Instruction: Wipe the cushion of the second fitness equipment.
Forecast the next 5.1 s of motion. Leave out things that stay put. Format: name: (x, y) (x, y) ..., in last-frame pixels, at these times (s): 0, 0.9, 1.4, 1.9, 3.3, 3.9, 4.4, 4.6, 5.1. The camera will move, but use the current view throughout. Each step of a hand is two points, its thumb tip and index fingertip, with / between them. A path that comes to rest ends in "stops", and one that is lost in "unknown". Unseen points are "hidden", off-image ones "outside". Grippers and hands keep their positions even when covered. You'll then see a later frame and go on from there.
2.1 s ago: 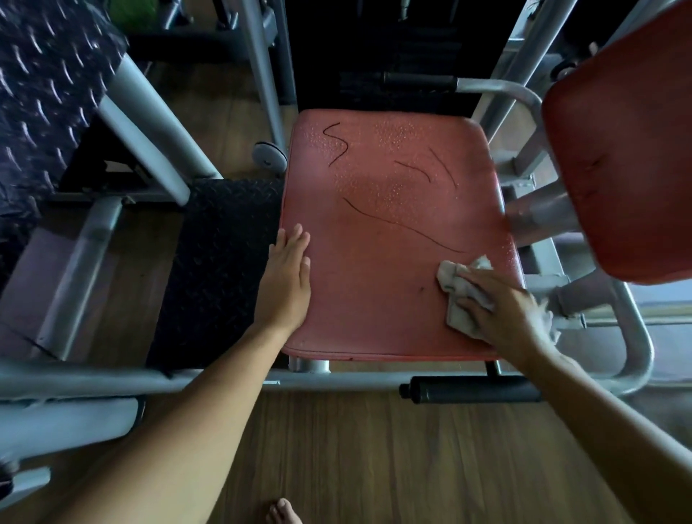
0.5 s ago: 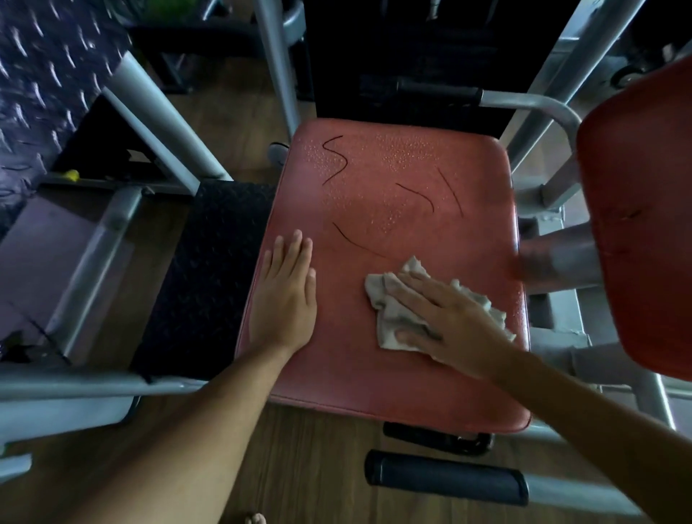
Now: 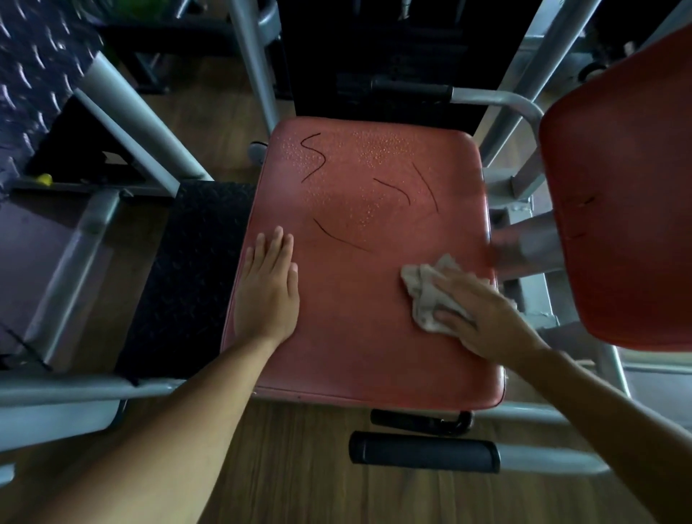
light gray cleaning cloth: (449, 298) (344, 218) (354, 218) (357, 230) (327, 359) (332, 356) (286, 406) (258, 416) (243, 397)
left hand: (288, 263)/(283, 234) (271, 262)/(266, 234) (273, 261)/(268, 232) (268, 258)/(267, 232) (271, 302)/(268, 259) (265, 304)/(272, 268) (269, 299)/(277, 263) (262, 310)/(272, 273) (266, 304)/(277, 271)
right hand: (434, 313)/(428, 271) (310, 215)/(314, 188) (314, 210)/(319, 192) (321, 211)/(327, 192) (293, 335)/(326, 299) (302, 328)/(318, 299) (244, 395)/(273, 351) (233, 410)/(248, 392) (219, 386)/(234, 381)

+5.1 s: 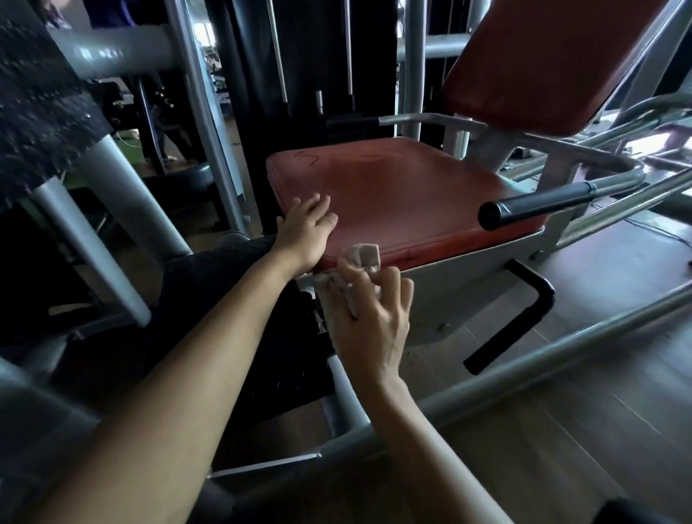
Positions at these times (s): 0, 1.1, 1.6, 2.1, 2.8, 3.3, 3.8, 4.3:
light gray cleaning cloth: (355, 283) (416, 279) (425, 277) (418, 282) (414, 284) (433, 275) (412, 256) (391, 211)
right hand: (326, 280)/(339, 269) (403, 254)/(409, 248) (430, 250)/(430, 251) (420, 255)/(423, 250) (414, 259)/(416, 249) (437, 248)/(440, 243) (411, 230)/(412, 218) (368, 201)/(371, 185)

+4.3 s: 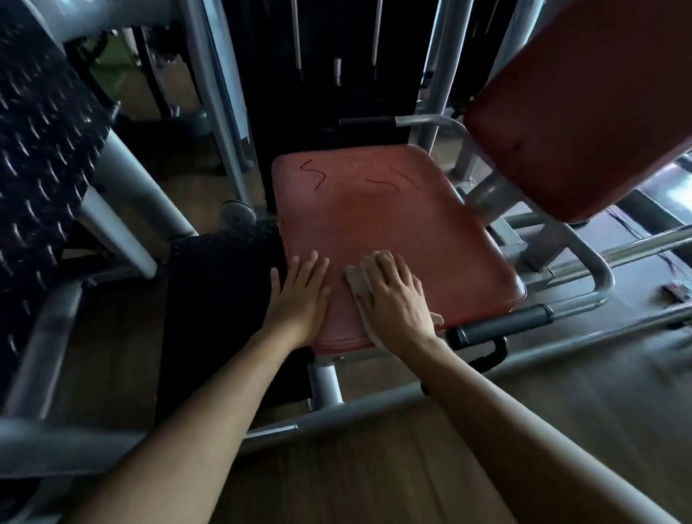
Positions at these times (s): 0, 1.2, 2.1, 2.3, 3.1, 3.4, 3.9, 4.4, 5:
light gray cleaning cloth: (376, 298) (511, 277) (499, 264) (506, 281) (466, 220) (468, 226) (464, 224) (462, 221) (475, 214)
left hand: (325, 283)/(322, 253) (413, 252)/(404, 236) (411, 252)/(403, 235) (411, 252)/(403, 236) (399, 225)/(389, 209) stops
right hand: (358, 289)/(365, 263) (506, 270)/(503, 243) (484, 237)/(487, 221) (498, 263)/(497, 242) (459, 194)/(458, 185) (461, 207)/(464, 198) (460, 204)/(465, 195) (458, 201)/(461, 190) (469, 182)/(469, 189)

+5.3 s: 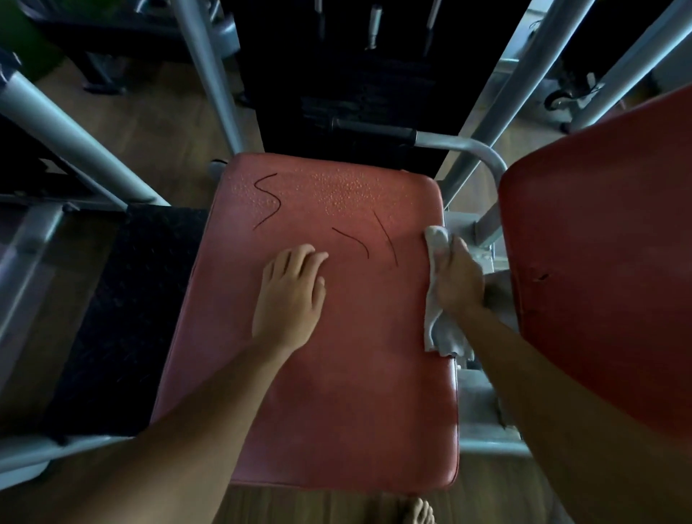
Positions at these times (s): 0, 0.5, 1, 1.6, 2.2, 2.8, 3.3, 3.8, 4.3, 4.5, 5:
light gray cleaning cloth: (441, 292) (433, 233) (433, 224) (433, 223) (434, 227) (418, 277) (392, 228) (384, 255) (370, 254) (379, 221) (369, 205)
left hand: (316, 277)/(319, 257) (321, 273)/(322, 252) (319, 274)/(321, 253) (318, 275)/(321, 252) (320, 274)/(321, 252) (310, 278)/(316, 261) (267, 286)/(272, 254) (261, 284)/(273, 255) stops
right hand: (445, 246)/(451, 239) (439, 187)/(441, 192) (440, 184)/(438, 192) (439, 186)/(437, 192) (439, 192)/(441, 185) (400, 287)/(388, 265) (359, 226)/(352, 199) (362, 263)/(340, 244) (338, 267)/(325, 237) (347, 211)/(345, 190) (336, 189)/(333, 172)

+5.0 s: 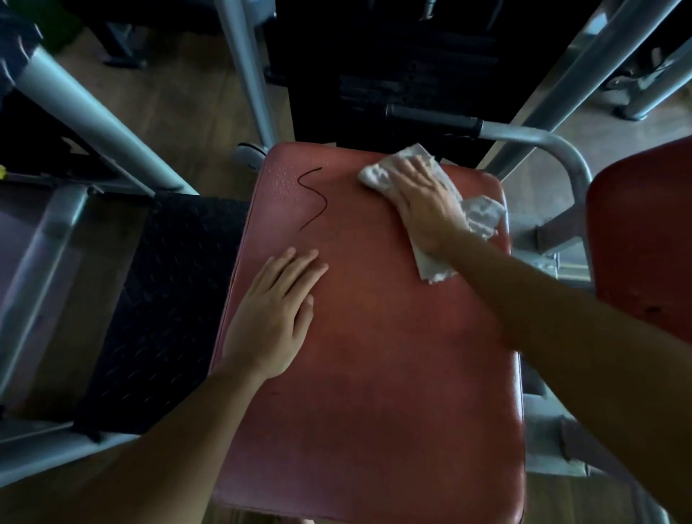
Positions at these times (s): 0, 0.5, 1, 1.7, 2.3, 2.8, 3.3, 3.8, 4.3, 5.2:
light gray cleaning cloth: (427, 207) (433, 242) (478, 223) (468, 193) (472, 193) (461, 192) (441, 185) (418, 180) (396, 177) (395, 180)
left hand: (307, 295)/(320, 263) (311, 293)/(321, 264) (379, 240)/(381, 208) (373, 237)/(380, 206) (374, 238)/(380, 207) (373, 237)/(380, 207) (373, 237)/(380, 207) (362, 241)/(370, 216) (269, 219)/(270, 188) (267, 222)/(270, 189)
right hand: (391, 189)/(386, 168) (406, 261)/(391, 229) (457, 214)/(462, 183) (439, 160)/(436, 153) (445, 159)/(440, 157) (432, 159)/(426, 149) (404, 152)/(404, 149) (379, 153)/(377, 145) (352, 147)/(355, 142) (356, 152)/(357, 142)

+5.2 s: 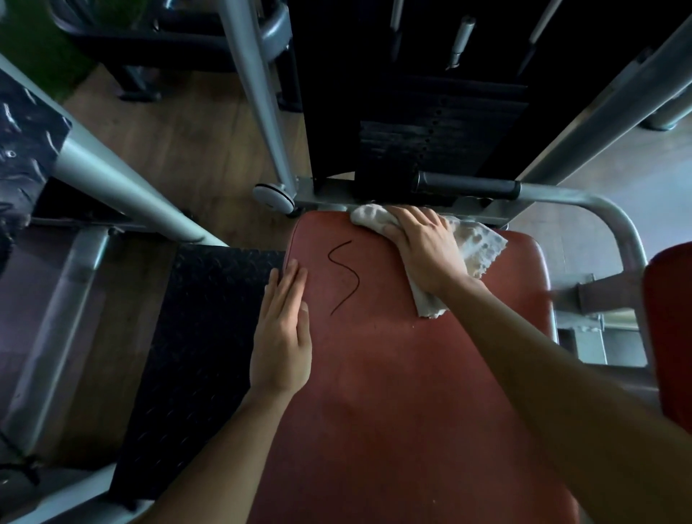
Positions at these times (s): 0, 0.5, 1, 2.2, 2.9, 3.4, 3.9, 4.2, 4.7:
light gray cleaning cloth: (429, 251) (408, 310) (364, 263) (372, 286) (378, 307) (378, 310) (348, 286) (352, 263) (344, 244)
left hand: (300, 304)/(301, 269) (286, 344)/(277, 307) (285, 362)/(280, 323) (283, 362)/(278, 324) (285, 363)/(279, 323) (421, 316)/(388, 279) (369, 278)/(353, 284) (367, 259)/(359, 224) (359, 215)/(371, 195)
right hand: (388, 224)/(387, 209) (370, 322)/(357, 290) (321, 258)/(311, 232) (337, 285)/(325, 261) (353, 318)/(332, 293) (471, 288)/(471, 258) (446, 287)/(456, 252) stops

